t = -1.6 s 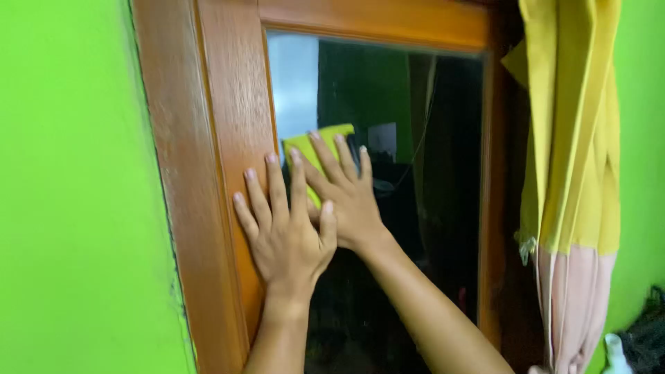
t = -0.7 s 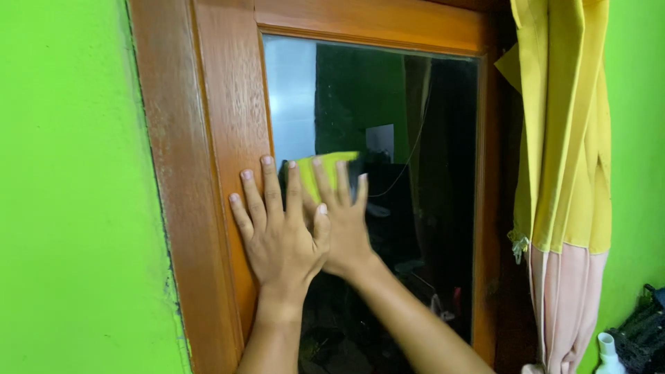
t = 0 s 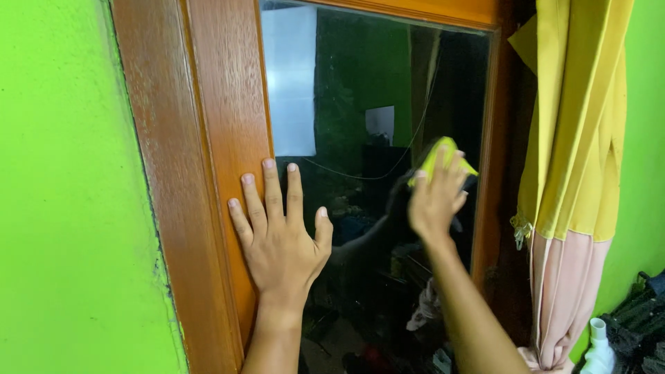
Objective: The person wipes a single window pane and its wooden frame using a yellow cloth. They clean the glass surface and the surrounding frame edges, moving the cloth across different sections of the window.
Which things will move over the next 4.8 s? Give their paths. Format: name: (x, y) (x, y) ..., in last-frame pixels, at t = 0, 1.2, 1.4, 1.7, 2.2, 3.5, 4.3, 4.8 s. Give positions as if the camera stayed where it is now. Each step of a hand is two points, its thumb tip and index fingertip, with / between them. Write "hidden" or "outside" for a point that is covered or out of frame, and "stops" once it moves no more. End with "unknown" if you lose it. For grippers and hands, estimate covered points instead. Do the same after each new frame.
yellow cleaning cloth: (443, 165) (356, 243) (402, 187) (340, 223) (409, 172) (435, 163) (398, 247) (389, 239)
left hand: (322, 211)/(293, 167) (324, 230)/(300, 186) (324, 227)/(301, 186) (323, 230)/(303, 188) (326, 229)/(305, 189) (361, 221)/(351, 174) (364, 222)/(356, 176) (354, 271)/(344, 230)
right hand: (421, 174)/(441, 148) (329, 274)/(332, 238) (377, 199)/(392, 165) (315, 264)/(310, 226) (382, 186)/(397, 151) (410, 178)/(428, 145) (377, 276)/(377, 244) (360, 262)/(370, 226)

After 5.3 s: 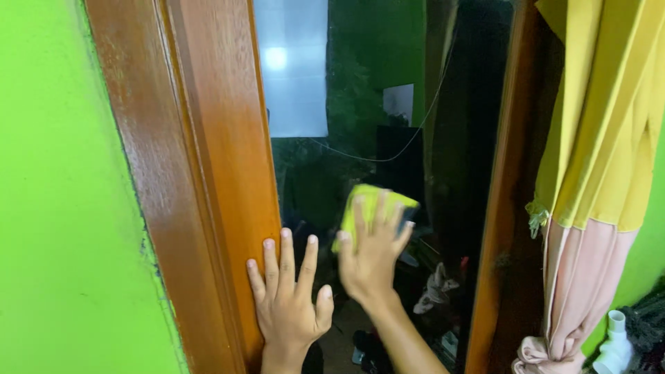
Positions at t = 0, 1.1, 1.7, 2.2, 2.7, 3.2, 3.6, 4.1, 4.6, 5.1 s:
yellow cleaning cloth: (374, 216) (312, 152) (319, 163) (306, 175) (330, 148) (382, 128) (332, 127) (295, 56) (303, 36) (345, 73)
left hand: (329, 285)/(313, 240) (311, 295)/(297, 245) (296, 224)/(268, 180) (299, 235)/(270, 183) (305, 236)/(279, 186) (318, 181)/(300, 137) (289, 113)/(261, 64) (288, 111)/(270, 68) (297, 115)/(280, 72) (317, 119)/(300, 72)
right hand: (345, 232)/(358, 197) (282, 180)/(281, 134) (290, 198)/(288, 153) (276, 209)/(276, 171) (295, 179)/(304, 131) (346, 141)/(368, 99) (307, 160)/(305, 112) (278, 100)/(264, 52) (279, 79)/(265, 26) (311, 101)/(312, 52)

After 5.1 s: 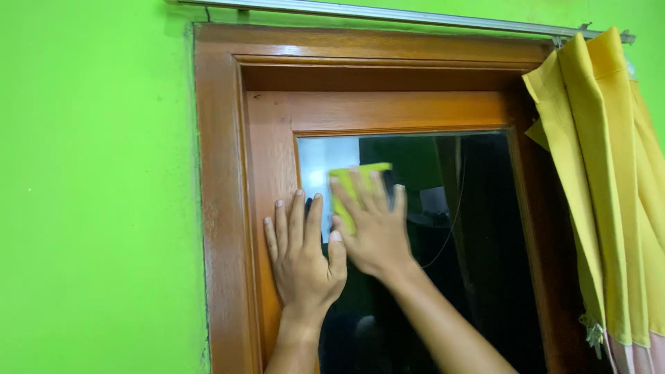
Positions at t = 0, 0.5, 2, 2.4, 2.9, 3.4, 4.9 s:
yellow cleaning cloth: (361, 193) (377, 179) (413, 222) (469, 155) (494, 236) (478, 291) (357, 245)
left hand: (335, 235)/(320, 197) (358, 240)/(343, 197) (379, 265)/(358, 218) (379, 265)/(357, 218) (386, 263)/(362, 215) (390, 263)/(368, 215) (359, 277)/(333, 224)
right hand: (332, 218)/(332, 179) (343, 202)/(349, 162) (405, 249)/(395, 213) (453, 168)/(461, 136) (477, 250)/(485, 217) (463, 319)/(456, 283) (332, 287)/(330, 242)

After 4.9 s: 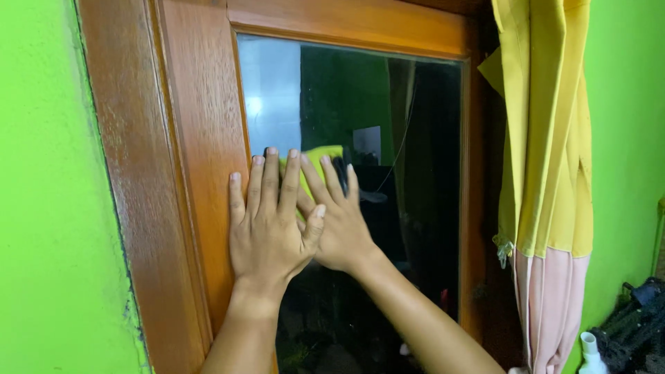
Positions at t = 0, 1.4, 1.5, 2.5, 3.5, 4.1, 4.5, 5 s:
yellow cleaning cloth: (315, 177) (391, 225) (410, 218) (319, 252) (324, 231) (300, 270) (346, 265) (371, 282)
left hand: (323, 207)/(295, 153) (336, 250)/(315, 206) (338, 251)/(319, 207) (290, 278)/(259, 239) (280, 324)/(253, 288) (290, 369)/(262, 331) (292, 367)/(265, 329) (292, 365)/(268, 328)
right hand: (288, 219)/(286, 173) (374, 250)/(373, 217) (389, 239)/(391, 206) (294, 287)/(290, 251) (295, 255)/(304, 214) (270, 303)/(269, 262) (323, 281)/(339, 245) (351, 296)/(368, 264)

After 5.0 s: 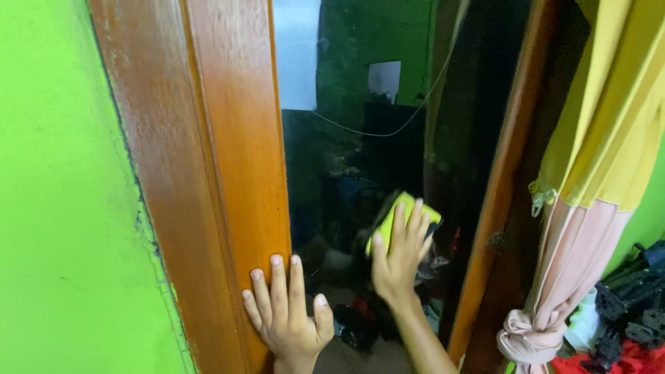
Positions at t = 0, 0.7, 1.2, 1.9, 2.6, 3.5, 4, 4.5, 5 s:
yellow cleaning cloth: (402, 223) (420, 185) (452, 183) (456, 172) (422, 213) (463, 235) (460, 260) (432, 286) (406, 294)
left hand: (320, 298)/(295, 261) (338, 255)/(326, 217) (338, 257)/(325, 219) (368, 242)/(365, 205) (370, 246)/(366, 204) (387, 289)/(393, 253) (388, 287)/(393, 253) (383, 300)/(383, 271) (355, 307)/(353, 277)
right hand: (378, 236)/(401, 204) (396, 196)/(422, 165) (436, 191)/(459, 165) (432, 184)/(455, 155) (398, 235)/(406, 197) (449, 244)/(470, 220) (445, 269)/(466, 247) (413, 299)/(431, 272) (385, 311)/(396, 282)

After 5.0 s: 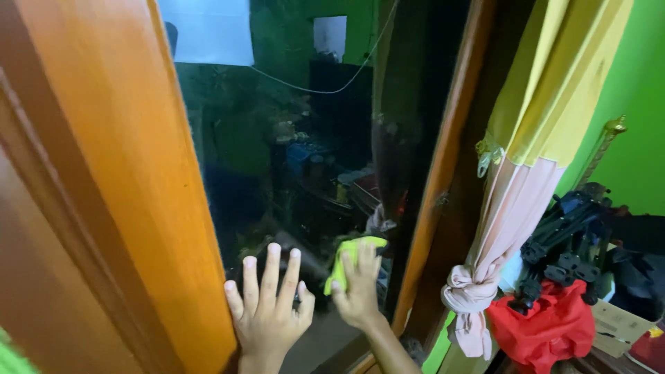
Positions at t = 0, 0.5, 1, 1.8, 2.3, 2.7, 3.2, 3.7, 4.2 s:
yellow cleaning cloth: (354, 262) (330, 262) (290, 277) (325, 253) (312, 266) (286, 251) (277, 224) (286, 172) (288, 147)
left hand: (300, 285)/(295, 253) (298, 296)/(293, 264) (267, 342)/(246, 283) (268, 342)/(250, 285) (267, 345)/(250, 287) (266, 344)/(252, 287) (254, 343)/(255, 299) (250, 251)/(220, 203) (249, 262)/(224, 207)
right hand: (334, 281)/(344, 251) (300, 291)/(305, 257) (258, 316)/(255, 284) (296, 273)/(308, 239) (285, 289)/(286, 259) (257, 286)/(253, 255) (242, 257)/(239, 212) (239, 210)/(242, 160) (244, 177)/(252, 124)

